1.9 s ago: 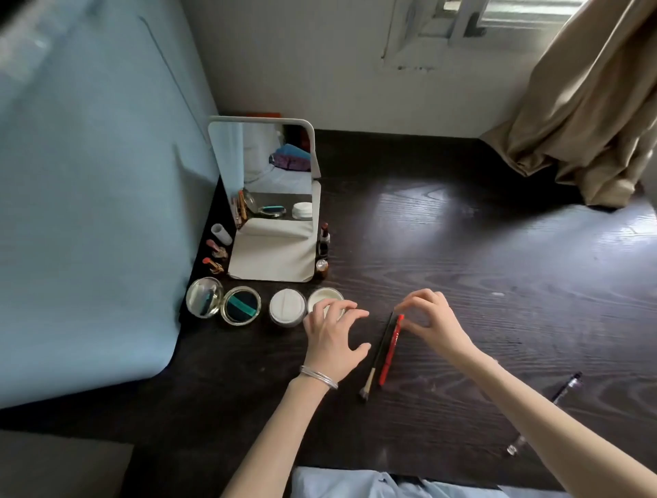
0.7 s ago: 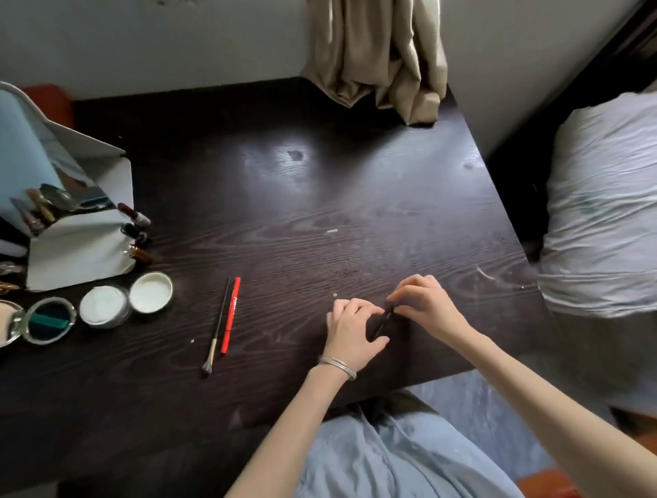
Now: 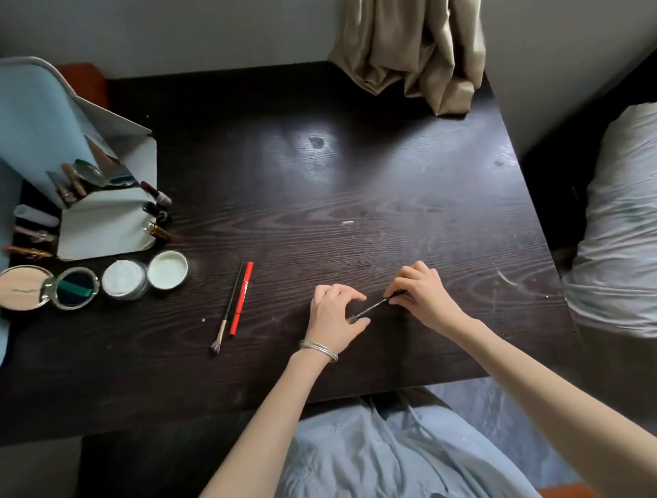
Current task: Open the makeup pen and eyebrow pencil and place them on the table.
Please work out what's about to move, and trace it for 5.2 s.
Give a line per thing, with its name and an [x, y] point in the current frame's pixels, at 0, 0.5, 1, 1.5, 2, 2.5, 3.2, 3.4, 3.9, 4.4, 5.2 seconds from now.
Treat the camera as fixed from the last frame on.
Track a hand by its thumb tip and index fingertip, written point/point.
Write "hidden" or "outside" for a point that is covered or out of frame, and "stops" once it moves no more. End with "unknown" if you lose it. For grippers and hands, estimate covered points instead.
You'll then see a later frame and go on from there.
black eyebrow pencil: [378, 304] [297, 280] [188, 299] [119, 307] [120, 299] [113, 334] [117, 319] [118, 316] [106, 316] [94, 305] [94, 305]
clear pencil cap: [352, 319] [271, 291] [166, 311] [104, 320] [99, 313] hidden hidden hidden hidden [137, 276] [179, 236]
left hand: [367, 318]/[363, 297] [274, 293]/[273, 288] [171, 312]/[170, 308] [108, 321]/[110, 318] [104, 319]/[101, 317] [116, 335]/[119, 328] [124, 325]/[127, 318] [121, 322]/[124, 315] [117, 321]/[116, 312] [137, 280]/[128, 268] [156, 251]/[156, 238]
right hand: [391, 303]/[388, 296] [321, 274]/[320, 269] [224, 292]/[222, 288] [160, 298]/[160, 294] [166, 295]/[168, 290] [136, 331]/[142, 323] [151, 318]/[150, 308] [155, 318]/[153, 310] [144, 318]/[142, 303] [147, 283]/[146, 277] [185, 238]/[184, 234]

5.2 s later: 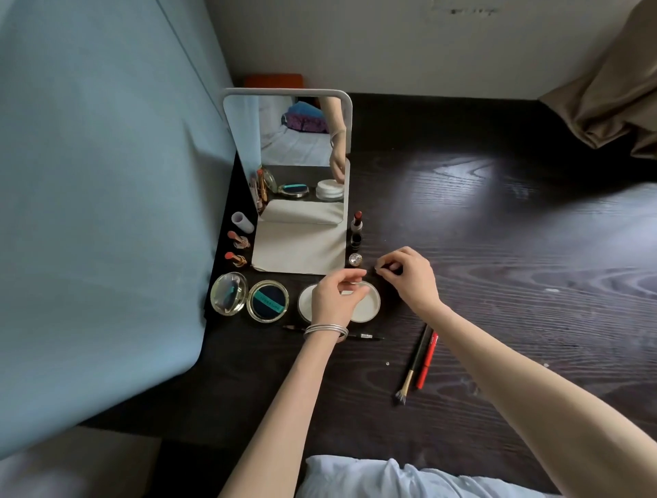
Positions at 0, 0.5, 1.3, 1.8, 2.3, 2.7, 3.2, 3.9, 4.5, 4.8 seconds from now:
red makeup pen: [429, 354] [429, 354] [429, 354] [433, 352] [434, 358] [407, 353] [379, 350] [394, 347] [404, 360] [478, 335]
red pen cap: [422, 380] [422, 380] [422, 380] [423, 381] [404, 359] [376, 350] [352, 349] [367, 346] [380, 355] [309, 345]
left hand: [366, 287]/[365, 272] [366, 287]/[365, 272] [392, 306]/[392, 288] [425, 369]/[424, 347] [427, 361]/[427, 347] [396, 356]/[393, 340] [367, 356]/[367, 338] [382, 352]/[378, 335] [392, 362]/[389, 346] [323, 345]/[325, 340]
right hand: [378, 272]/[378, 268] [378, 271]/[379, 269] [411, 310]/[413, 292] [435, 361]/[425, 347] [428, 359]/[431, 351] [408, 353]/[406, 345] [379, 352]/[377, 343] [397, 346]/[397, 338] [406, 356]/[400, 350] [465, 335]/[459, 327]

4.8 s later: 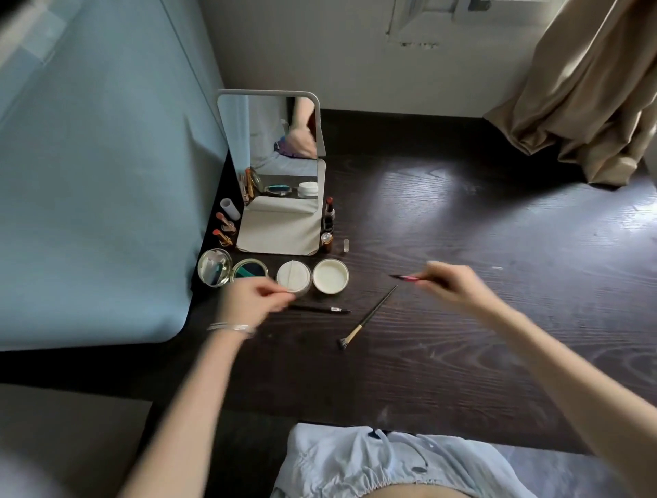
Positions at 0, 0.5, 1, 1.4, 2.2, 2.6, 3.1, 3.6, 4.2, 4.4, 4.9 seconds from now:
red makeup pen: [419, 279] [358, 295] [293, 314] [289, 316] [288, 315] [286, 315] [284, 317] [286, 317] [301, 308] stops
red pen cap: [281, 295] [296, 302] [252, 338] [252, 330] [252, 328] [254, 326] [255, 329] [262, 330] [320, 292] [337, 283] [363, 247]
left hand: [294, 299]/[295, 293] [311, 308]/[307, 299] [265, 341]/[263, 331] [267, 335]/[264, 324] [265, 332]/[264, 321] [266, 330]/[265, 320] [269, 333]/[268, 322] [275, 335]/[274, 323] [325, 302]/[323, 282] [340, 294]/[336, 273] [343, 274]/[344, 261]
right hand: [410, 282]/[409, 283] [357, 300]/[355, 291] [293, 323]/[295, 314] [288, 319]/[291, 310] [287, 323]/[291, 315] [287, 322]/[291, 311] [287, 319]/[291, 307] [292, 317]/[294, 306] [330, 304]/[327, 290] [340, 296]/[338, 283] [363, 260]/[365, 254]

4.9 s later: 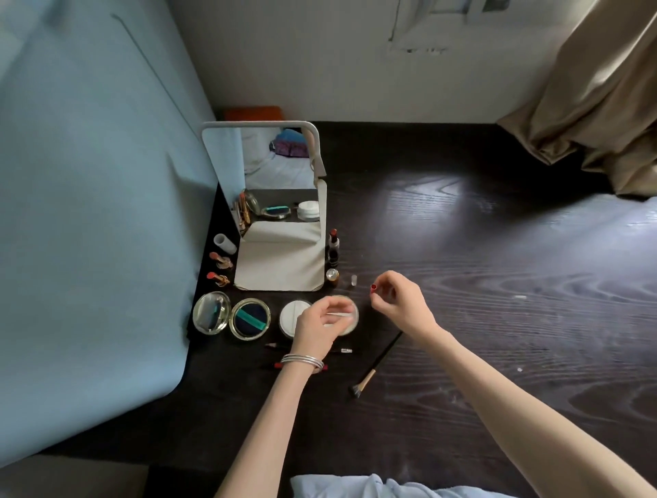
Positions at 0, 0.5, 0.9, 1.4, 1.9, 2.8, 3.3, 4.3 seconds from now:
red pen cap: [374, 290] [371, 278] [371, 280] [347, 291] [346, 291] [375, 288] [366, 282] [365, 283]
left hand: [352, 318]/[353, 304] [343, 310]/[347, 299] [342, 313]/[348, 304] [343, 316]/[347, 306] [341, 315]/[345, 307] [345, 309]/[351, 303] [344, 305]/[351, 299] [353, 315]/[358, 306]
right hand: [373, 297]/[376, 292] [372, 286]/[373, 281] [371, 287]/[372, 282] [374, 295]/[372, 283] [352, 296]/[358, 293] [377, 294]/[380, 287] [367, 288]/[369, 282] [390, 307]/[385, 301]

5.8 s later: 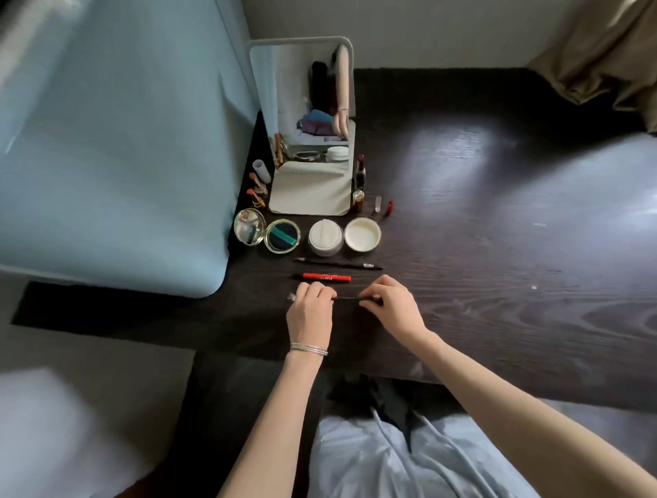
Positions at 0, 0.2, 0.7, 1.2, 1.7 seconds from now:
left hand: [333, 315]/[335, 306] [327, 315]/[329, 305] [324, 297]/[328, 291] [325, 291]/[328, 285] [326, 294]/[328, 281]

